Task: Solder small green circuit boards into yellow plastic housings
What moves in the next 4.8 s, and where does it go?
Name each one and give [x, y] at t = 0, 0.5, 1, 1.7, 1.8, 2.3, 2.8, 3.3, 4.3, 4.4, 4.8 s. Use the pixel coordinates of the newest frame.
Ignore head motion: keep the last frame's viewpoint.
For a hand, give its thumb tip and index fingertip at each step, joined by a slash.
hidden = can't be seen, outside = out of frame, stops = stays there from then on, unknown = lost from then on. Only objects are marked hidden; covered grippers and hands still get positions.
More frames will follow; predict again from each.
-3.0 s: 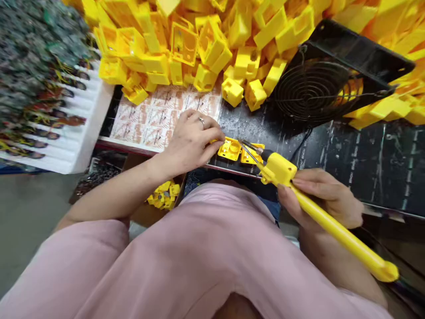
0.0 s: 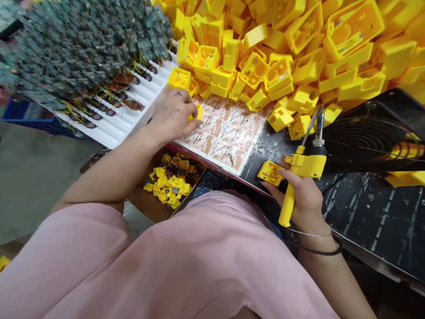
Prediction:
yellow soldering gun: [307, 167] [304, 161] [309, 163] [286, 154] [290, 155] [304, 153] [294, 152] [268, 139] [318, 175] [314, 174] [309, 180]
yellow plastic housing: [270, 173] [268, 169] [269, 173] [275, 172] [276, 172] [279, 172] [271, 173] [277, 173] [290, 173] [289, 173] [293, 173]
yellow plastic housing: [196, 113] [240, 152] [251, 163] [259, 167] [258, 164] [270, 162] [264, 165] [266, 164] [272, 164] stops
yellow plastic housing: hidden [174, 111] [174, 111] [246, 143] [240, 147] [252, 154] [246, 152] [247, 157] [250, 159] stops
left hand: [206, 121]/[196, 119] [235, 160]/[249, 138] [220, 148]/[228, 126] [249, 149]/[250, 133] [239, 153]/[252, 138] [255, 164]/[250, 135] [124, 97]/[130, 102] [204, 141]/[206, 140] [236, 151]/[237, 154] stops
right hand: [265, 179]/[274, 167] [259, 179]/[272, 164] [258, 180]/[273, 163] [258, 169]/[258, 160] [259, 170]/[260, 161] [266, 168]/[274, 156] [257, 169]/[263, 154] [244, 161]/[242, 149] [284, 184]/[284, 182] [282, 183]/[282, 184] unknown

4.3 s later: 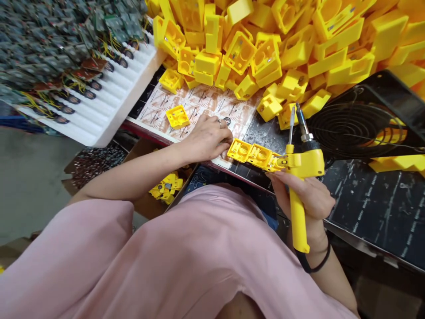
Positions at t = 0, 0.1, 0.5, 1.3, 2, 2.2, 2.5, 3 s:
yellow soldering gun: [304, 164] [301, 164] [295, 170] [283, 182] [276, 180] [274, 180] [274, 180] [278, 181]

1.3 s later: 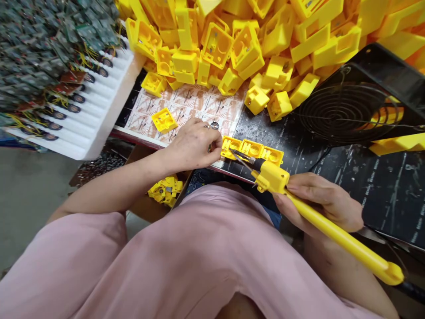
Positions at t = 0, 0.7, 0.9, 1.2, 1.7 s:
yellow soldering gun: [274, 178] [267, 176] [265, 176] [265, 176] [269, 178]

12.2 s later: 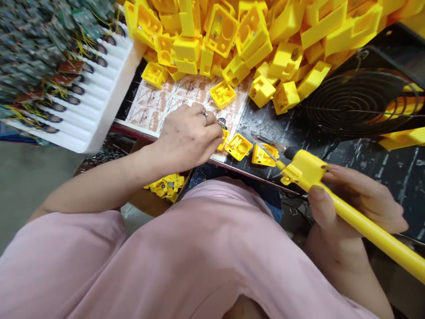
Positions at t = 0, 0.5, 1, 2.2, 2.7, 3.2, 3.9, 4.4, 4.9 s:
yellow soldering gun: [305, 170] [300, 165] [295, 169] [274, 176] [305, 166] [341, 154] [298, 135] [283, 130] [264, 133]
yellow plastic housing: [265, 155] [265, 155] [265, 155] [265, 155] [265, 155] [265, 155] [259, 151] [251, 151] [243, 158]
yellow plastic housing: [222, 95] [222, 95] [222, 95] [222, 95] [222, 95] [222, 95] [221, 111] [234, 144] [235, 149]
yellow plastic housing: [155, 75] [155, 75] [155, 75] [155, 75] [155, 75] [155, 75] [155, 75] [157, 73] [214, 138]
left hand: [220, 137]/[212, 138] [222, 136]/[219, 139] [229, 132]/[225, 136] [230, 134]/[225, 142] [230, 135]/[226, 140] [227, 157]/[240, 136] [226, 122]/[224, 98] [165, 86]/[161, 82] [210, 129]/[217, 112]
right hand: [299, 182]/[331, 166] [287, 180]/[305, 165] [290, 184]/[304, 169] [274, 192]/[282, 199] unknown

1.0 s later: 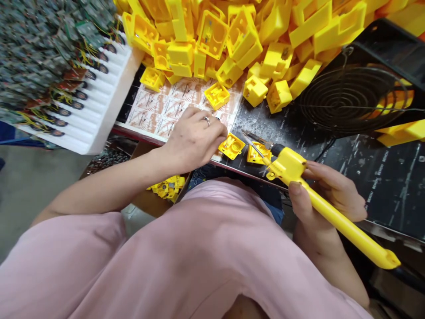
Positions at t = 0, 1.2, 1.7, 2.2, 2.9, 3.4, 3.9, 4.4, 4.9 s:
yellow soldering gun: [289, 167] [267, 174] [298, 163] [333, 150] [291, 133] [275, 128] [256, 132] [259, 132] [265, 125]
yellow plastic housing: [259, 154] [259, 154] [259, 154] [259, 154] [253, 149] [244, 149] [235, 156] [236, 152] [239, 150]
yellow plastic housing: [217, 96] [217, 96] [217, 96] [217, 96] [217, 111] [228, 143] [229, 148] [230, 146] [233, 142]
yellow plastic housing: [153, 79] [153, 79] [153, 79] [153, 79] [153, 79] [154, 76] [208, 137] stops
small green circuit board: hidden hidden hidden hidden hidden hidden hidden outside [184, 84]
left hand: [222, 131]/[220, 135] [225, 134]/[221, 141] [225, 135]/[222, 139] [223, 156]/[236, 136] [222, 122]/[219, 98] [162, 88]/[159, 84] [205, 129]/[212, 112] [85, 5]/outside [181, 82]/[187, 79]
right hand: [284, 181]/[298, 167] [267, 190]/[274, 196] unknown

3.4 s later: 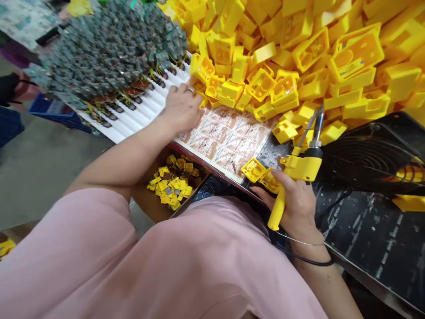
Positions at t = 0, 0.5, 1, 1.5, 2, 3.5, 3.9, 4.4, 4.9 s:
yellow soldering gun: [301, 168] [283, 167] [285, 168] [293, 164] [259, 145] [265, 193] [272, 196] [287, 192] [275, 187]
yellow plastic housing: [271, 181] [262, 185] [265, 182] [269, 181] [280, 182] stops
yellow plastic housing: [253, 170] [254, 174] [255, 173] [260, 171] hidden [263, 170] stops
yellow plastic housing: [201, 100] [237, 161] [237, 160] [237, 160] [239, 163] [242, 164] stops
small green circuit board: hidden hidden [178, 39] [226, 113] [208, 134] [206, 134] [206, 134] hidden hidden
left hand: [203, 110]/[200, 105] [233, 152]/[243, 140] [172, 46]/[174, 25] [225, 111]/[228, 109] [213, 138]/[219, 125] [232, 160]/[228, 163] [232, 158]/[227, 162] [233, 152]/[234, 155] [235, 152]/[233, 156]
right hand: [259, 181]/[269, 168] [256, 182]/[259, 167] [258, 178]/[263, 162] [258, 178]/[267, 163] [237, 168]/[235, 155] [267, 205]/[275, 216] [270, 205]/[279, 214] [284, 203]/[300, 195] [269, 197]/[278, 203]

